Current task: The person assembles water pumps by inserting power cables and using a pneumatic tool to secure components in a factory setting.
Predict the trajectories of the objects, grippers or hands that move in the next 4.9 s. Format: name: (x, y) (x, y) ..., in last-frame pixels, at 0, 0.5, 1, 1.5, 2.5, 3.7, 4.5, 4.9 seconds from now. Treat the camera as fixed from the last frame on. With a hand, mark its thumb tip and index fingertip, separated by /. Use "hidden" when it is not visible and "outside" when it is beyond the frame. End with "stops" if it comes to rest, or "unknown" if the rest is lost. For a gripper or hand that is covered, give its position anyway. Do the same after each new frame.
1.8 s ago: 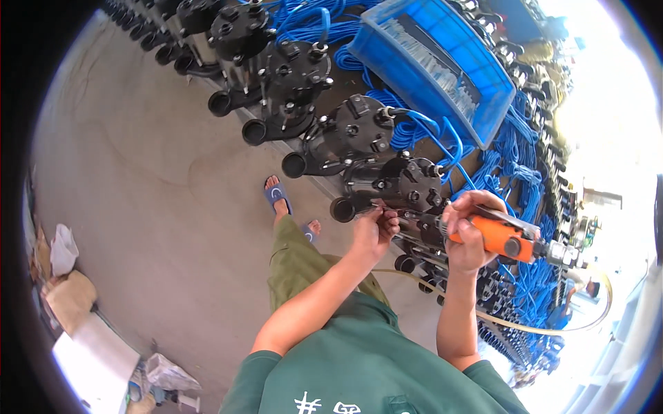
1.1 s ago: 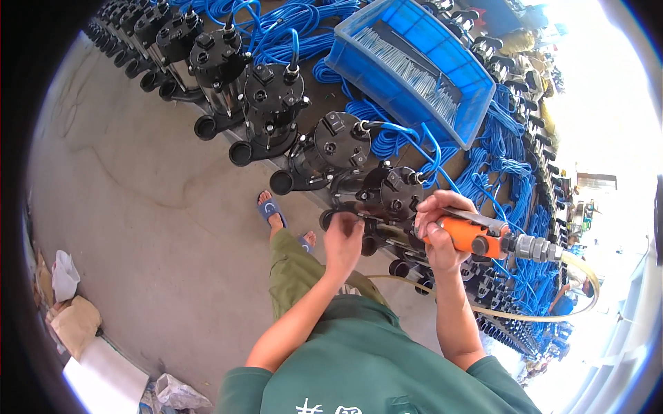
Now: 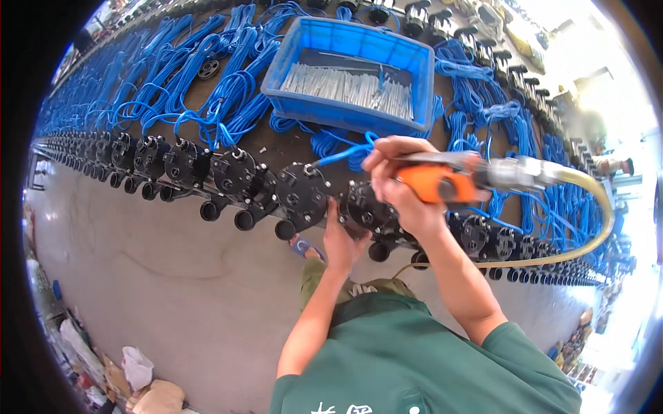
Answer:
orange pneumatic screwdriver with air hose: (437, 182) (421, 216) (422, 164) (456, 215) (500, 241) (526, 226) (497, 230) (533, 218)
left hand: (367, 234)/(332, 203) (360, 224)/(337, 206) (376, 238)/(373, 229) (375, 230)/(375, 226) (389, 243)/(383, 240) (406, 219)/(406, 223) (394, 203)/(397, 207) (385, 209)/(385, 208)
right hand: (384, 185)/(379, 149) (402, 219)/(400, 201) (402, 175)/(406, 152) (428, 224)/(425, 203) (468, 232)/(469, 214) (503, 210)/(510, 207) (472, 212)/(479, 207) (500, 203)/(511, 193)

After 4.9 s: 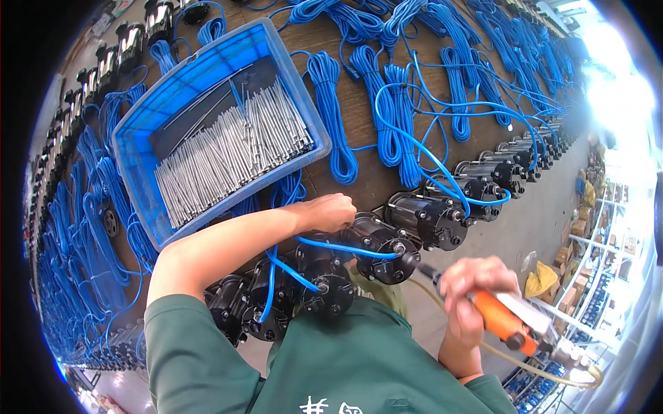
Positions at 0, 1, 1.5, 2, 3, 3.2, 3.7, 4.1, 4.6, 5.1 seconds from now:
orange pneumatic screwdriver with air hose: (503, 320) (422, 246) (504, 294) (486, 290) (468, 317) (409, 277) (458, 211) (468, 246) (458, 226) (478, 252)
left hand: (345, 225)/(344, 223) (339, 190)/(333, 184) (376, 244)/(384, 236) (380, 235)/(384, 232) (391, 245)/(348, 253) (389, 242)/(349, 244) (390, 246)/(354, 246) stops
right hand: (459, 294)/(475, 268) (382, 252)/(374, 234) (471, 296)/(465, 279) (454, 291)/(447, 274) (422, 322)/(406, 312) (375, 294)/(364, 293) (430, 237)/(431, 226) (436, 267)/(430, 257) (429, 243)/(425, 235) (439, 271)/(430, 261)

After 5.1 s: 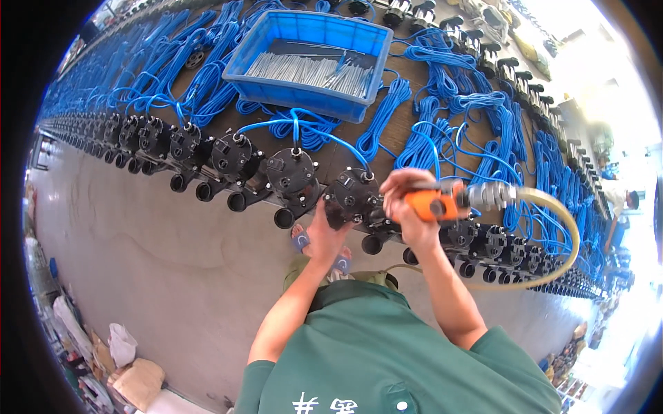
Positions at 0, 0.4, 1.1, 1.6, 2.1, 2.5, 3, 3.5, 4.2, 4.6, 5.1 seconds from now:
orange pneumatic screwdriver with air hose: (434, 203) (429, 194) (481, 200) (438, 207) (513, 240) (520, 240) (513, 223) (508, 210) (483, 208) (480, 192) (445, 189)
left hand: (355, 222)/(327, 199) (359, 224)/(332, 182) (372, 234)/(368, 223) (366, 224)/(365, 219) (373, 208)/(373, 204) (388, 198)/(400, 205) (398, 211)/(400, 217) (399, 210)/(398, 207) (369, 202)/(371, 202) (373, 205)/(375, 205) (376, 202)/(373, 201)
right hand: (392, 199)/(391, 179) (380, 191)/(379, 167) (433, 193)/(434, 149) (409, 218)/(404, 201) (476, 227)/(481, 202) (496, 222)/(502, 210) (489, 209)/(499, 201) (482, 197)/(493, 191) (459, 194)/(469, 178) (446, 181)/(454, 161) (419, 175)/(417, 163)

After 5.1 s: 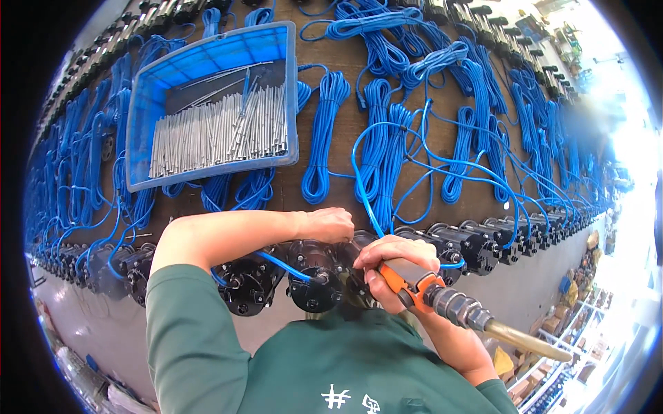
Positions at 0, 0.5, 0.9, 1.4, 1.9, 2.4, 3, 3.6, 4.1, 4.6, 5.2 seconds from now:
orange pneumatic screwdriver with air hose: (408, 285) (384, 234) (486, 342) (463, 312) (447, 306) (399, 294) (407, 322) (398, 235) (449, 303) (472, 251) (469, 279)
left hand: (343, 241)/(340, 238) (282, 319)/(287, 314) (372, 257)/(380, 254) (375, 254)/(377, 253) (376, 267)/(362, 265) (382, 265)/(344, 255) (383, 266)/(350, 257) outside outside unknown
right hand: (372, 270)/(366, 259) (356, 251)/(348, 244) (461, 334)/(457, 315) (438, 307)/(435, 287) (415, 310)/(412, 294) (363, 305)/(353, 293) (368, 323)/(356, 308) (363, 253)/(357, 236) (414, 316)/(406, 303) (439, 262)/(442, 247) (429, 301)/(427, 293)

